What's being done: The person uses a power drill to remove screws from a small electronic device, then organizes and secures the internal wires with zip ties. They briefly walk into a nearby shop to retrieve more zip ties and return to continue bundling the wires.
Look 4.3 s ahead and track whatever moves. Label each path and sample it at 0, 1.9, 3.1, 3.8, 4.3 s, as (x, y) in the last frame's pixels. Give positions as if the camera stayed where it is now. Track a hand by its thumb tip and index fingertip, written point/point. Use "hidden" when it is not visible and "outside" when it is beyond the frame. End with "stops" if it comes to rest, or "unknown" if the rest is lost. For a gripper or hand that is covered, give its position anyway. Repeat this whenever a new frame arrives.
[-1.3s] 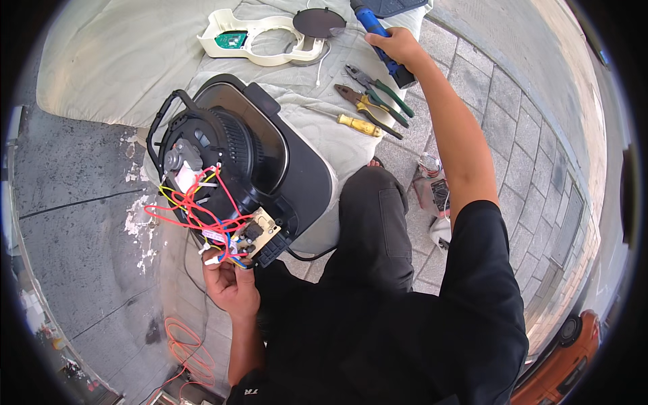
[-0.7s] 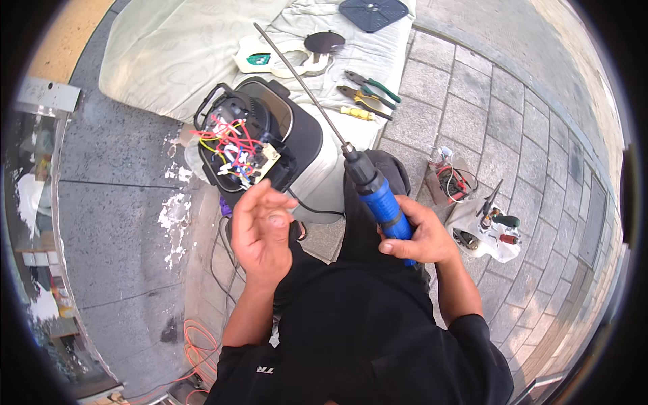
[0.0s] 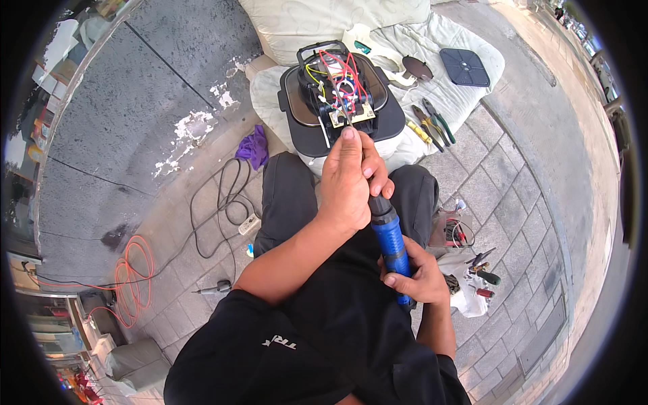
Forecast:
blue cordless electric screwdriver: (390, 241) hidden (337, 7) (340, 14) outside
left hand: (347, 129)/(370, 146) (345, 140)/(336, 126) (348, 140)/(339, 126) (348, 142)/(339, 127) (347, 143)/(334, 119)

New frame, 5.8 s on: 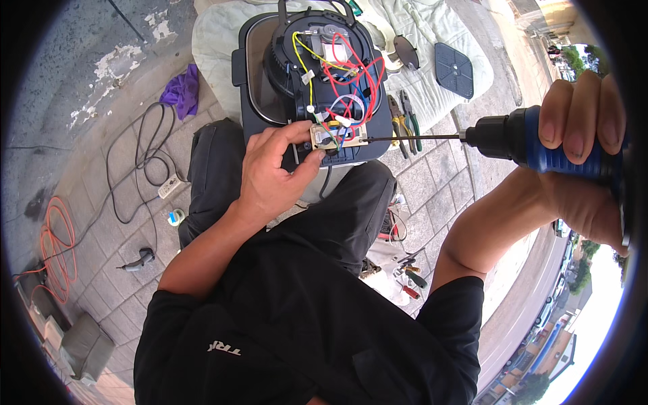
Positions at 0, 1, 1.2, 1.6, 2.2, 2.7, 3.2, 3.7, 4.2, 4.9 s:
blue cordless electric screwdriver: (547, 140) (496, 86) (447, 94) (424, 87) (425, 80) stops
white ribbon cable: (350, 97) (350, 97) (350, 97) (350, 97) (350, 97) (338, 109) (347, 109) (343, 107) (354, 117) (359, 92)
left hand: (316, 156)/(310, 125) (309, 158)/(302, 125) (310, 160)/(303, 125) (309, 167)/(303, 135) (313, 164)/(307, 132) (315, 160)/(310, 129) (315, 161)/(311, 129) (310, 164)/(303, 131) stops

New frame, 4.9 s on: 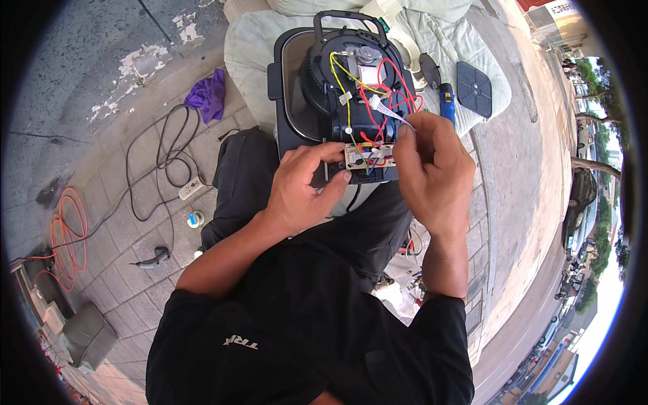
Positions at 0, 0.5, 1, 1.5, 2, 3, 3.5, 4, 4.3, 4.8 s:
white ribbon cable: (397, 116) (369, 110) (410, 134) (410, 123) (416, 128) (405, 136) (378, 135) (384, 126) (374, 119) (370, 125)
left hand: (342, 176)/(342, 146) (352, 145)/(348, 111) (341, 145)/(348, 123) (347, 142)/(364, 129) (344, 150)/(352, 128) (356, 151)/(374, 126) (352, 148)/(359, 119) (350, 152)/(352, 135) (348, 147)/(346, 136) (335, 149)/(337, 142)
right hand: (404, 131)/(411, 122) (394, 121)/(395, 108) (424, 120)/(424, 124) (422, 115)/(417, 118) (433, 117)/(425, 113) (421, 115)/(424, 117) (404, 134)/(406, 129) (404, 119)/(407, 112) (396, 101)/(401, 99) (400, 99)/(399, 105)

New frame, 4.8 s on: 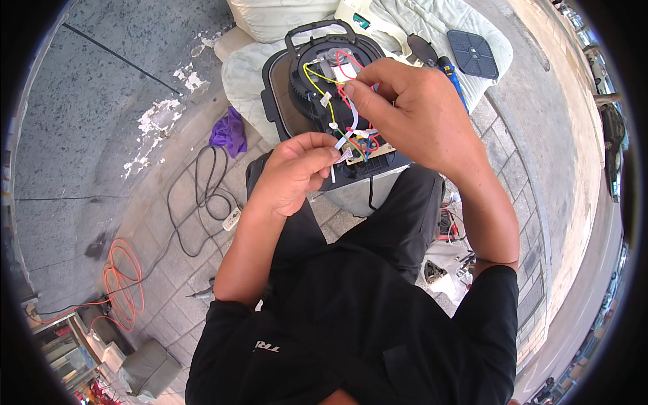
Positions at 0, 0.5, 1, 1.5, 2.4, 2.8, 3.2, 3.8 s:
white ribbon cable: (354, 122) (363, 120) (344, 155) (349, 151) (295, 139) (301, 142) (309, 153) (304, 147)
bundle of red wires: (349, 93) (349, 93) (349, 93) (349, 93) (349, 93) (349, 93) (373, 89) (375, 92)
left hand: (334, 153)/(337, 146) (341, 150)/(341, 150) (328, 164)/(332, 166) (336, 171)/(336, 180) (310, 157)/(315, 130) (307, 148)/(313, 129) (338, 148)/(333, 127) (343, 140)/(339, 123)
right hand: (363, 89)/(371, 95) (372, 91)/(373, 82) (364, 158)/(368, 149) (371, 145)/(377, 139) (396, 169)/(399, 158) (393, 153)/(395, 141) (388, 136)/(386, 131) (378, 144)/(376, 137)

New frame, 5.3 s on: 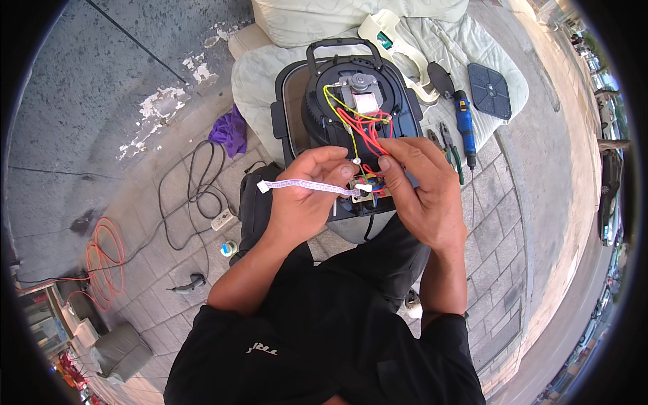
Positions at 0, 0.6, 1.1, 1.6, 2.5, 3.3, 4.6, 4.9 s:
bundle of red wires: (364, 130) (360, 135) (368, 138) (369, 135) (374, 136) (372, 143) stops
left hand: (345, 172)/(346, 152) (341, 157)/(337, 146) (341, 139)/(342, 145) (329, 119)/(328, 125) (337, 129)/(337, 124) (349, 140)/(351, 134) (332, 134)/(334, 125) (332, 135)/(335, 127)
right hand: (390, 163)/(387, 144) (374, 179)/(370, 156) (403, 163)/(402, 149) (396, 144)/(392, 132) (402, 139)/(396, 130) (378, 133)/(385, 149) (387, 146)/(396, 162) (385, 141)/(392, 157)

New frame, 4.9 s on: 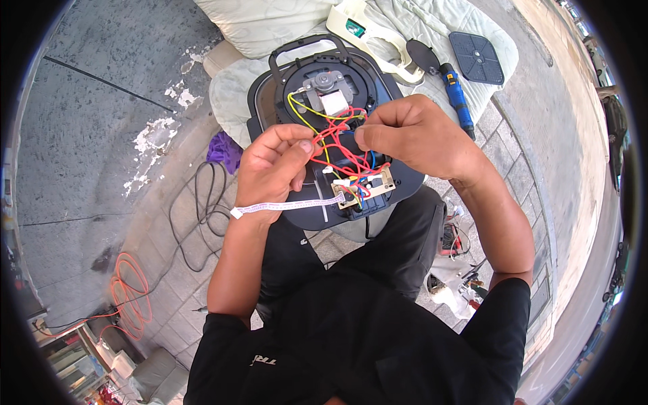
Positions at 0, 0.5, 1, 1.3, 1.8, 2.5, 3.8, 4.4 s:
left hand: (307, 143)/(310, 134) (305, 141)/(308, 129) (304, 141)/(305, 128) (308, 138)/(310, 127) (325, 144)/(324, 133) (322, 140)/(325, 136) (327, 156)/(326, 146) (332, 157)/(328, 147)
right hand: (362, 139)/(375, 154) (365, 127)/(364, 129) (357, 127)/(354, 120) (379, 143)/(377, 142) (359, 132)/(368, 138) (341, 145)/(364, 160) (341, 146)/(353, 160) (341, 149)/(346, 159)

